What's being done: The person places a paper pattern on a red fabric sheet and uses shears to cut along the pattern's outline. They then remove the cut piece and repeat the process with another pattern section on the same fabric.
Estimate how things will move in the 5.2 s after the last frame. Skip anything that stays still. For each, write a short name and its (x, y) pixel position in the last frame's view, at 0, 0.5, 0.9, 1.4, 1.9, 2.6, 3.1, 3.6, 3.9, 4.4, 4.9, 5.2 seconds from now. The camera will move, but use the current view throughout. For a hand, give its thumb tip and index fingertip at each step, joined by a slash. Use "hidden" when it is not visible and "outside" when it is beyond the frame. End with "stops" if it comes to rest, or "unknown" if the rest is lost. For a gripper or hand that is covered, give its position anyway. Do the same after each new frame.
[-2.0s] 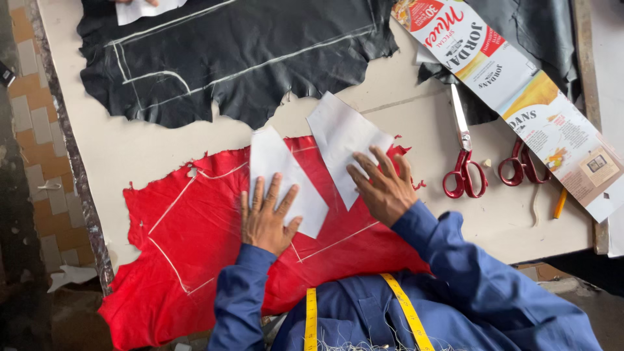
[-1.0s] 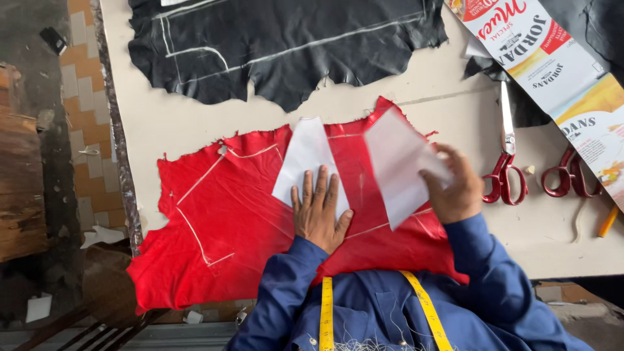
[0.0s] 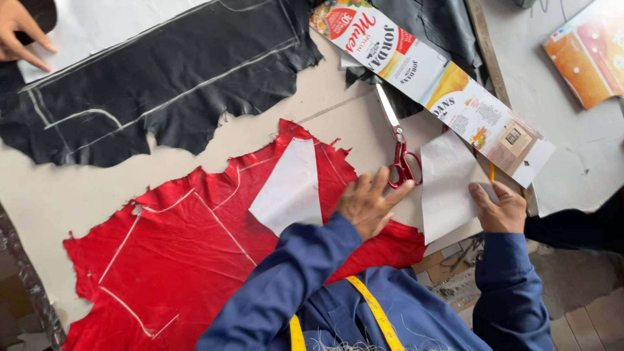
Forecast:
white paper pattern piece: (291, 190) (291, 190) (291, 190) (286, 205) (302, 201) (300, 195) (300, 191) (290, 186) (299, 178) (305, 179) (318, 179) (299, 185)
white paper pattern piece: (452, 185) (426, 163) (421, 161) stops
left hand: (383, 211)/(399, 184) (421, 177)/(417, 159) (353, 202)/(347, 179) (281, 230)/(273, 207) (299, 226)/(291, 201) (286, 223)/(294, 205) (298, 216)/(298, 202) (292, 202)/(294, 184) (321, 204)/(310, 169) (321, 210)/(322, 174) (307, 224)/(302, 205) (294, 214)/(286, 193)
right hand: (473, 188)/(479, 186) (442, 174)/(448, 179) unknown

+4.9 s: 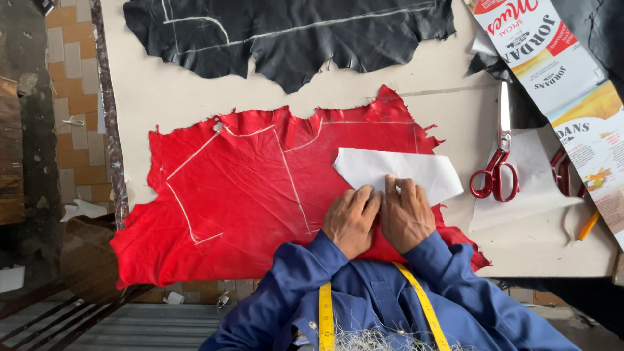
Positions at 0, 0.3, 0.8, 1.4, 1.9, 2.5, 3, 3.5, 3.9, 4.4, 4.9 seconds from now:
white paper pattern piece: (398, 174) (375, 173) (371, 176) (373, 174) (376, 160) (387, 159) (377, 160) (379, 154) (382, 144) (384, 143) (388, 144)
left hand: (371, 214)/(373, 194) (362, 199)/(362, 176) (355, 197)/(346, 164) (347, 212)/(349, 199) (389, 193)/(395, 152) (396, 190)/(406, 148) (393, 194)/(399, 150) (394, 192)/(400, 143) (392, 187)/(404, 138) (393, 188)/(408, 138) (397, 189)/(410, 139)
right hand: (386, 202)/(388, 175) (394, 199)/(394, 177) (400, 196)/(417, 166) (401, 214)/(391, 204) (393, 219)/(405, 191) (411, 223)/(420, 192) (407, 225)/(413, 194) (412, 218)/(419, 196) (427, 226)/(435, 203) outside (617, 228)/(621, 225)

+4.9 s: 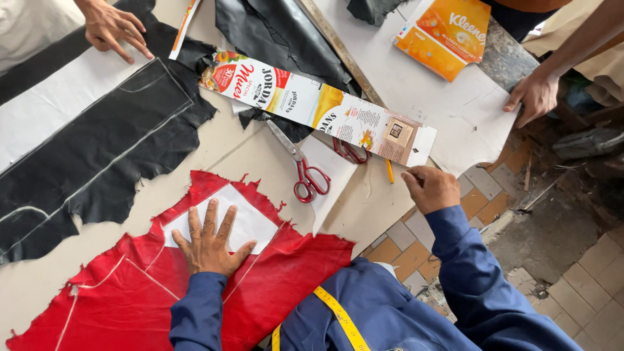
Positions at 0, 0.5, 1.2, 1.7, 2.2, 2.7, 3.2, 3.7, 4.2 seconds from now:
white paper pattern piece: (226, 219) (235, 208) (224, 201) (244, 190) (242, 192) (216, 206) (190, 229) (119, 277) (95, 285)
red-handled shears: (348, 150) (348, 150) (348, 150) (348, 150) (348, 150) (348, 150) (334, 135) (334, 122) (239, 212)
Jordans cereal box cardboard strip: (317, 105) (318, 106) (300, 117) (288, 170) stops
small white tailor's chalk: hidden hidden hidden hidden (400, 124) (402, 137) hidden hidden hidden
left hand: (256, 246)/(234, 207) (255, 245)/(235, 207) (251, 242)/(232, 204) (256, 238)/(237, 200) (257, 239)/(237, 201) (255, 246)/(234, 209) (257, 251)/(236, 213) (254, 254)/(225, 215) (255, 249)/(213, 212)
right hand: (402, 176)/(406, 172) (375, 167)/(387, 114) (368, 170)/(365, 127) (412, 144)/(419, 129) (410, 132)/(399, 123) (402, 144)/(403, 134) (345, 131)/(351, 124) (327, 120)/(338, 115) (232, 206)/(237, 195)

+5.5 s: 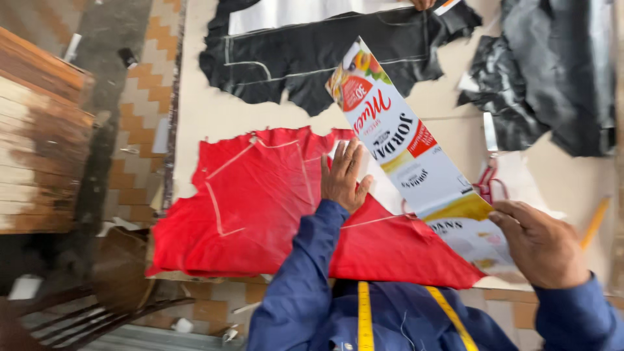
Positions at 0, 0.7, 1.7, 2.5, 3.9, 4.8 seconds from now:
Jordans cereal box cardboard strip: (429, 180) (403, 242) (405, 241) (405, 246) (405, 243) (401, 234)
left hand: (369, 180)/(357, 149) (366, 206)/(349, 172) (365, 205)/(356, 162) (365, 209)/(354, 166) (367, 207)/(356, 163) (368, 202)/(355, 159)
right hand: (494, 216)/(495, 204) (431, 244)/(435, 238) (432, 243)/(421, 213) (432, 250)/(421, 220) (434, 244)/(423, 214) (426, 241)/(424, 227)

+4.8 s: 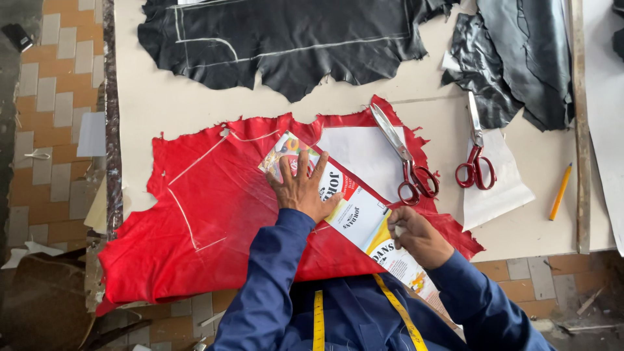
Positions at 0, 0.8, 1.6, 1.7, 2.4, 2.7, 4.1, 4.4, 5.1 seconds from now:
Jordans cereal box cardboard strip: (369, 227) (373, 219) (376, 216) (378, 216) (357, 216) hidden (558, 140) stops
small white tailor's chalk: (398, 231) (319, 144) (375, 190) (387, 198) hidden hidden hidden hidden hidden
left hand: (339, 198)/(324, 153) (339, 194)/(312, 158) (340, 191)/(312, 156) (340, 191)/(312, 155) (344, 198)/(316, 166) unknown
right hand: (396, 233)/(393, 220) (322, 145)/(322, 138) (378, 189)/(376, 185) (388, 198)/(386, 193) (466, 262)/(462, 258) (482, 272)/(499, 282) (590, 260)/(586, 267) (509, 223)/(508, 226) (517, 203)/(518, 192)

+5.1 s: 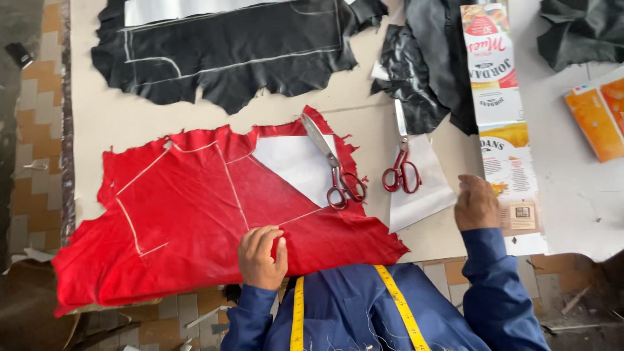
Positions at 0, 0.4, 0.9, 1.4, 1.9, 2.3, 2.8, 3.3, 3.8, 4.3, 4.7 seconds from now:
left hand: (284, 237)/(282, 230) (303, 230)/(299, 218) (259, 199)/(232, 180) (249, 193)/(215, 175) (222, 214)/(200, 189) (218, 219)/(202, 191) (209, 222)/(194, 193) (228, 227)/(216, 193) (210, 229)/(193, 200) (221, 227)/(203, 198) (250, 187)/(238, 157)
right hand: (461, 188)/(463, 177) (436, 189)/(452, 178) (445, 197)/(460, 188) (447, 199)/(461, 193) (337, 224)/(305, 202) (339, 232)/(314, 205) (283, 251)/(269, 217) (284, 241)/(285, 206) (249, 189)/(242, 159) (280, 251)/(267, 219) (318, 257)/(306, 228)

